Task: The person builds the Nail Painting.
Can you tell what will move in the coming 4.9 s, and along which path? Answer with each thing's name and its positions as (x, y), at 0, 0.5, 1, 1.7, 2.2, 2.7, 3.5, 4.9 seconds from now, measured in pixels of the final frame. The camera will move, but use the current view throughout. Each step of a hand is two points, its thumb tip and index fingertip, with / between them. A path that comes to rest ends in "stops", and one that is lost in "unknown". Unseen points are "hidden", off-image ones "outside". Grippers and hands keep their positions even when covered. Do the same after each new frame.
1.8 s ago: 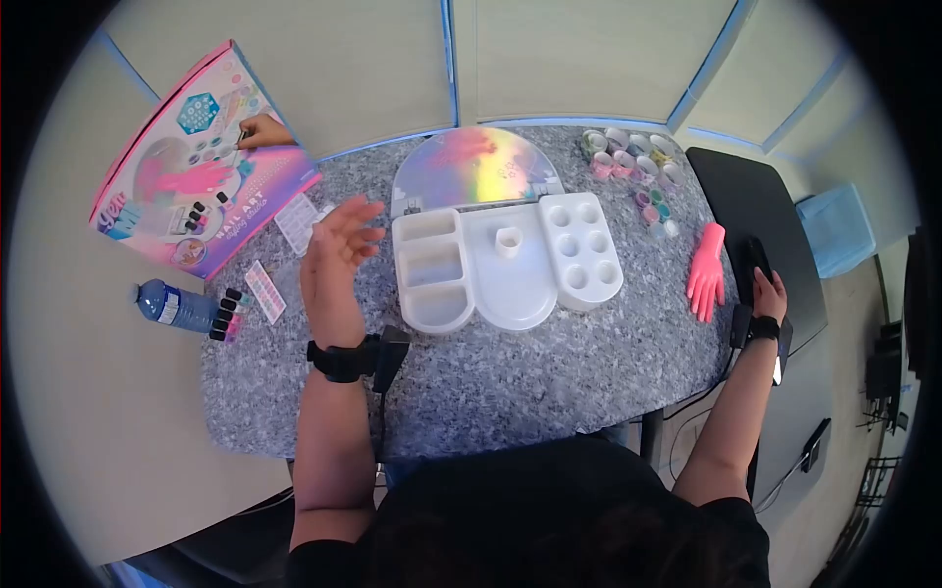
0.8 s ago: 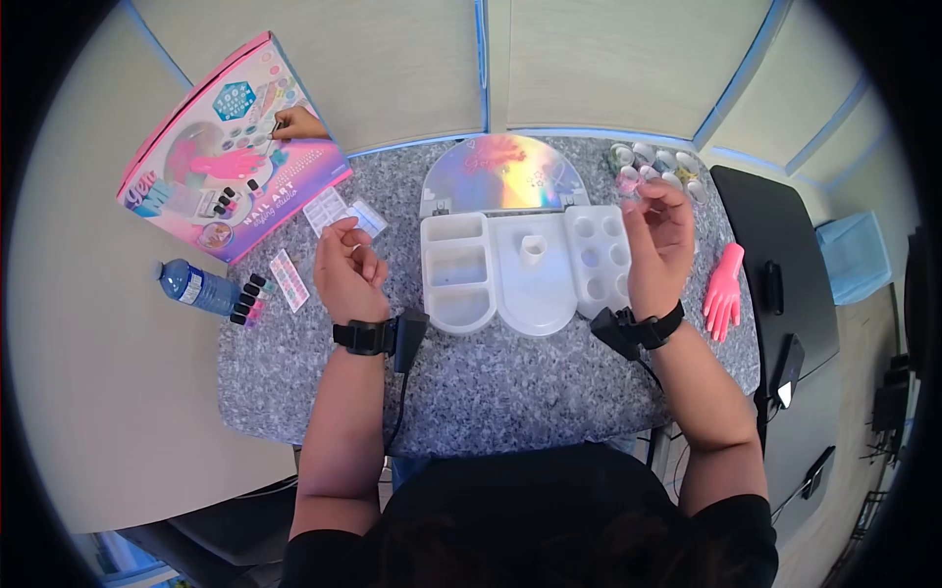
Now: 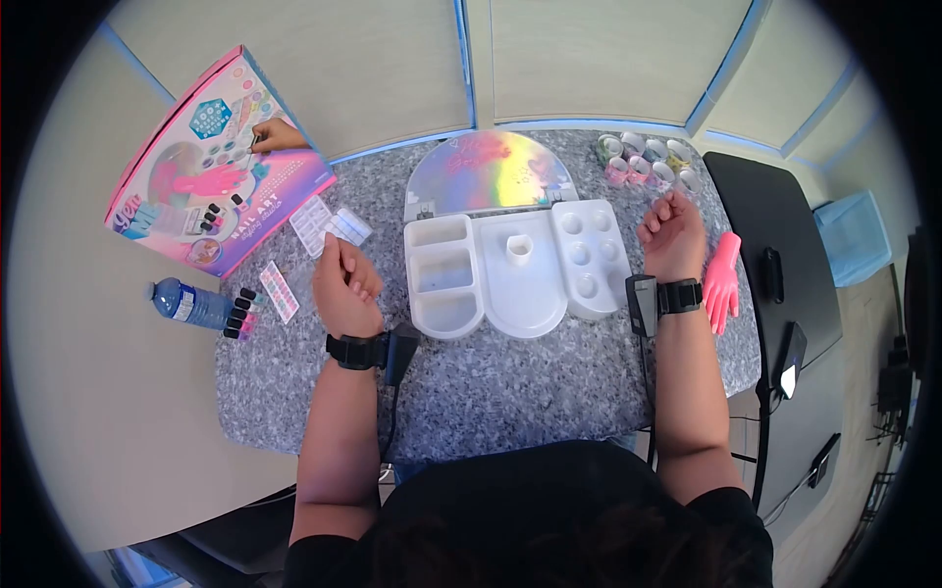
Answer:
purple glitter pot: (665, 223) (665, 223) (665, 223) (665, 223) (665, 223) (660, 205) (572, 221) (579, 226)
right hand: (676, 187)/(670, 196) (662, 189)/(654, 200) (683, 186)/(675, 195) (664, 189)/(657, 200) (699, 181)/(689, 185) (658, 206)/(658, 197) (578, 230)/(577, 211) (608, 225)/(610, 211)

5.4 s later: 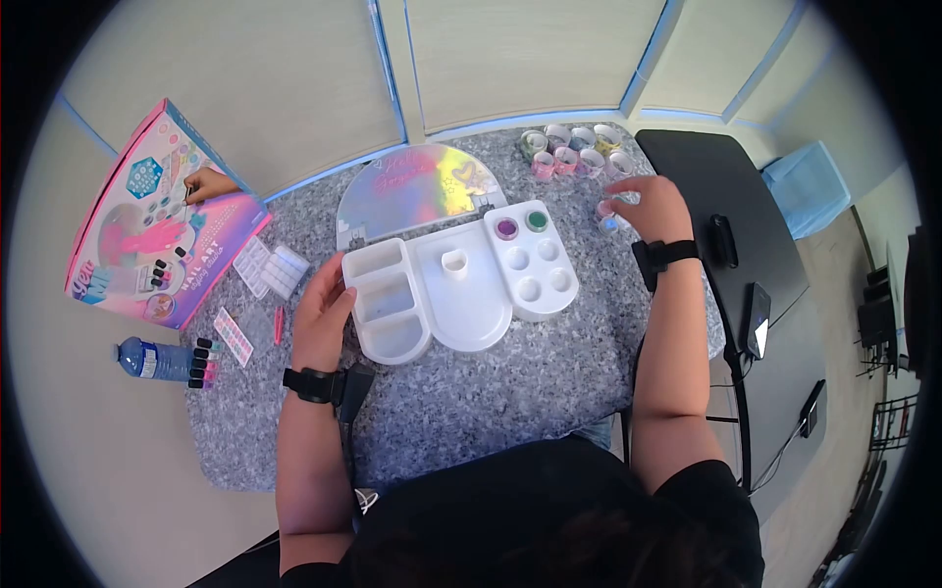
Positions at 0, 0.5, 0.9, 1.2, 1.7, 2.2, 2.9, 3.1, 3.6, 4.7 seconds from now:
pink glitter pot: (605, 209) (603, 208) (526, 257) (522, 255) (511, 256) stops
teal glitter pot: (617, 204) (617, 204) (617, 204) (617, 204) (619, 200) (556, 247) (542, 248) stops
light blue glitter pot: (609, 223) (609, 223) (609, 223) (609, 223) (609, 223) (609, 223) (609, 223) (597, 214) (531, 287) (518, 289)
white glitter pot: (621, 219) (621, 219) (621, 219) (621, 219) (621, 219) (621, 219) (621, 219) (621, 219) (621, 219) (588, 222)
left hand: (351, 285)/(344, 251) (341, 284)/(335, 256) (318, 276)/(329, 257) (316, 275)/(329, 255) (323, 276)/(328, 258) (321, 277)/(330, 260) (342, 284)/(355, 265) (348, 286)/(359, 267) (346, 283)/(358, 265) (341, 273)/(355, 260)
right hand: (609, 201)/(612, 187) (601, 208)/(604, 195) (532, 260)/(528, 250) (526, 260)/(522, 249) (610, 202)/(618, 188) (564, 256)/(550, 222) (610, 233)/(606, 210) (598, 222)/(592, 199) (539, 291)/(526, 268) (592, 231)/(590, 210)

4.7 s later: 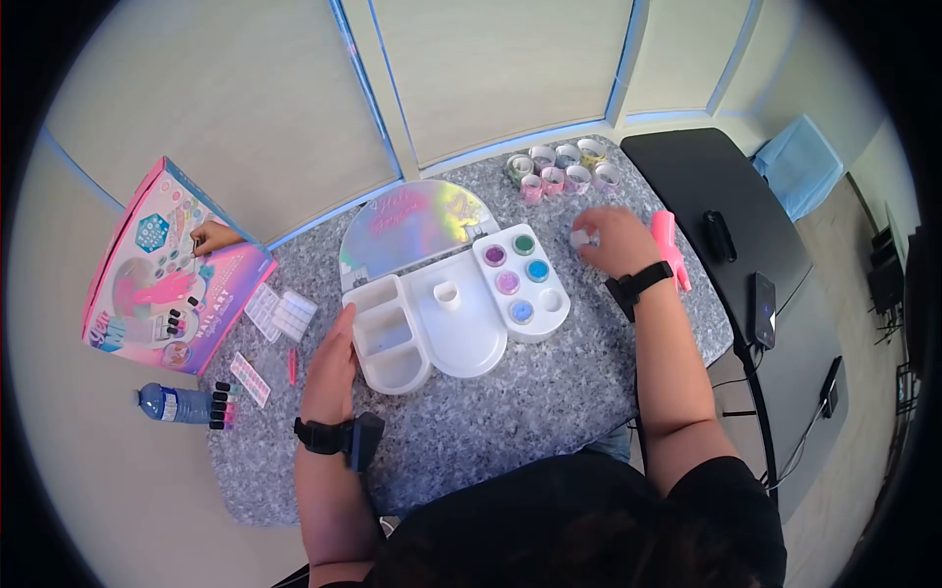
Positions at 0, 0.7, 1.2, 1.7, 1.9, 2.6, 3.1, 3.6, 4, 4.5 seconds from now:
white glitter pot: (580, 238) (548, 305) (547, 305) (541, 306) (538, 303) hidden hidden hidden hidden hidden
purple nail polish bottle: (221, 425) (221, 425) (221, 425) (217, 429) (215, 431) (302, 415) (358, 362) stops
pink nail polish bottle: (224, 415) (224, 415) (224, 415) (224, 415) (224, 415) (224, 415) (224, 415) (224, 415) (229, 415) (381, 355)
left hand: (346, 314)/(359, 299) (340, 318)/(352, 298) (338, 318)/(351, 298) (185, 387)/(174, 379) (205, 416)/(178, 414) (309, 423)/(297, 407) (364, 373)/(350, 348) (226, 414)/(197, 412) (237, 414)/(221, 416) (374, 366)/(363, 355)
right hand: (585, 247)/(581, 226) (559, 313)/(552, 292) (556, 310)/(553, 294) (556, 311)/(544, 286) (554, 312)/(542, 287) (508, 292)/(502, 283) (483, 330)/(480, 321) stops

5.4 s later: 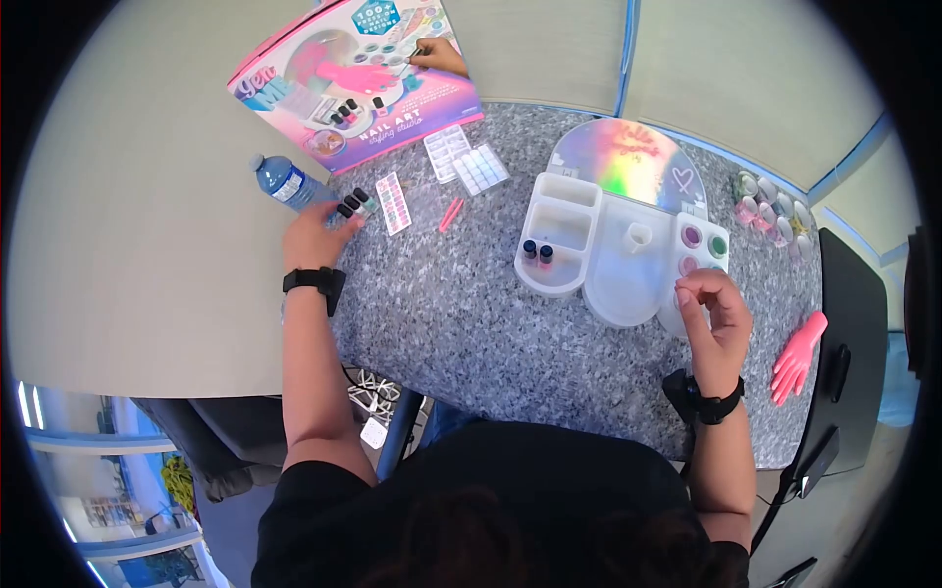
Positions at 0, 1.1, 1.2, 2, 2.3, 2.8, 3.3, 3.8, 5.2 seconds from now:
light pink nail polish bottle: (349, 215) (550, 257) stops
white nail polish bottle: (358, 207) (358, 207) (358, 207) (421, 230) (572, 284) (574, 261) stops
mint nail polish bottle: (365, 198) (365, 198) (365, 198) (365, 198) (365, 198) (365, 198) (367, 201) (533, 274) (548, 268)
left hand: (355, 216)/(331, 201) (561, 262)/(564, 243) (566, 266)/(570, 231) (429, 240)/(411, 219) (563, 290)/(569, 267) (562, 269)/(562, 232) (370, 195)/(358, 187) (542, 279)/(528, 260) (475, 170)/(520, 174)
right hand: (680, 293)/(682, 284) (696, 293)/(699, 285) (694, 293)/(697, 285) (693, 299)/(697, 287) (691, 300)/(695, 291) (688, 302)/(692, 291) (680, 304)/(683, 293) (674, 305)/(675, 293) (721, 260)/(725, 247)

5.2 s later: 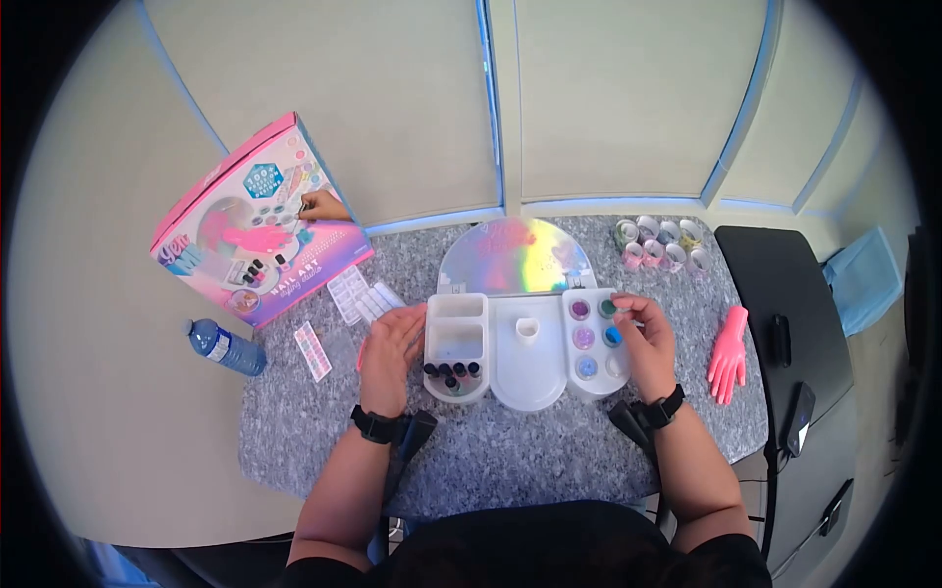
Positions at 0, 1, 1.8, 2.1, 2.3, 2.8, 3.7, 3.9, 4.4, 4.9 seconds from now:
silver-green nail foil roll: (626, 231) (626, 231) (633, 235) (589, 274) (540, 467) (498, 465) stops
pale translucent nail foil roll: (648, 228) (648, 228) (617, 238) (596, 245) (537, 423) (538, 435) (511, 475) (508, 477) (499, 444) (502, 458)
left hand: (370, 314)/(412, 305) (392, 317)/(417, 311) (390, 316)/(417, 309) (370, 319)/(399, 305) (379, 333)/(404, 311) (505, 445)/(521, 428) (486, 482)/(476, 460) (492, 481)/(479, 457) (502, 454)/(505, 409) (451, 445)/(486, 383)
right hand: (614, 315)/(615, 302) (624, 308)/(623, 291) (627, 229)/(633, 232) (613, 268)/(604, 259) (561, 458)/(552, 450) (566, 445)/(550, 436) (548, 486)/(557, 472) (540, 489)/(547, 474) (532, 476)/(525, 468) (649, 286)/(656, 259)

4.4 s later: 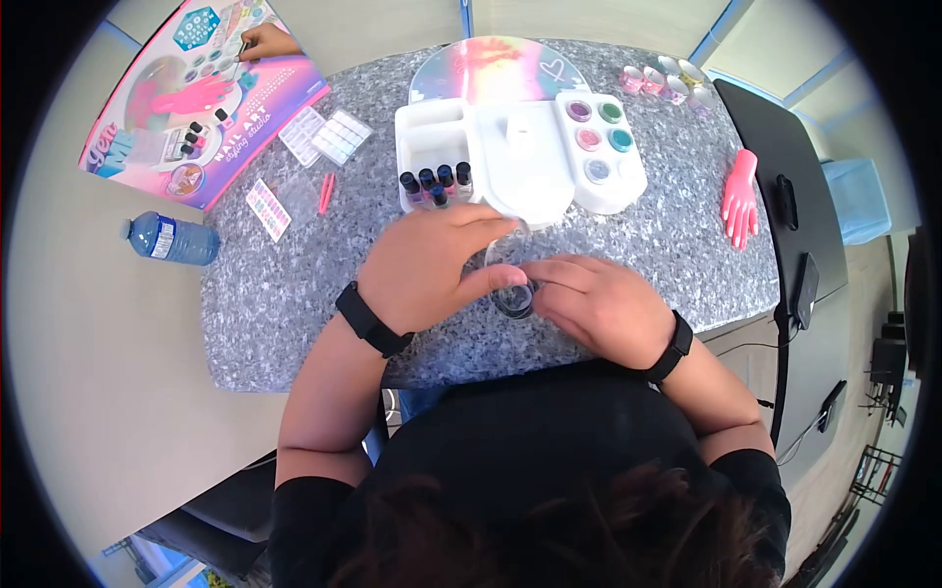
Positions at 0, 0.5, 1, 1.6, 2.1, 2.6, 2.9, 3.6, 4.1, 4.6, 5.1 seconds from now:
silver-green nail foil roll: (514, 297) (514, 297) (514, 297) (514, 297) (514, 297) (514, 297) (514, 297) (514, 297) (514, 297) (518, 276) (510, 280)
blue patterned nail foil roll: hidden hidden (661, 64) (624, 279) (564, 284) (519, 311) (519, 305) (512, 252) (498, 265) (513, 271) (512, 276)
gold nail foil roll: (690, 73) hidden hidden (627, 239) (645, 242) (645, 242) (645, 242) (645, 242) (645, 242) (645, 242) (640, 254)
left hand: (515, 278)/(511, 221) (461, 237)/(491, 170) (406, 198)/(461, 166) (389, 275)/(459, 225) (523, 326)/(526, 272) (529, 345)/(519, 297) (498, 320)/(480, 287) (443, 282)/(450, 280) (454, 300)/(466, 292) (478, 320)/(483, 298) (490, 321)/(494, 279)
right hand: (552, 309)/(543, 298) (661, 100)/(667, 75) (674, 69)/(670, 64) (657, 288)/(631, 271) (598, 309)/(600, 292) (551, 334)/(558, 314) (560, 318)/(567, 299) (577, 335)/(557, 340) (548, 317)/(531, 311) (537, 296)/(531, 282) (627, 266)/(633, 238)

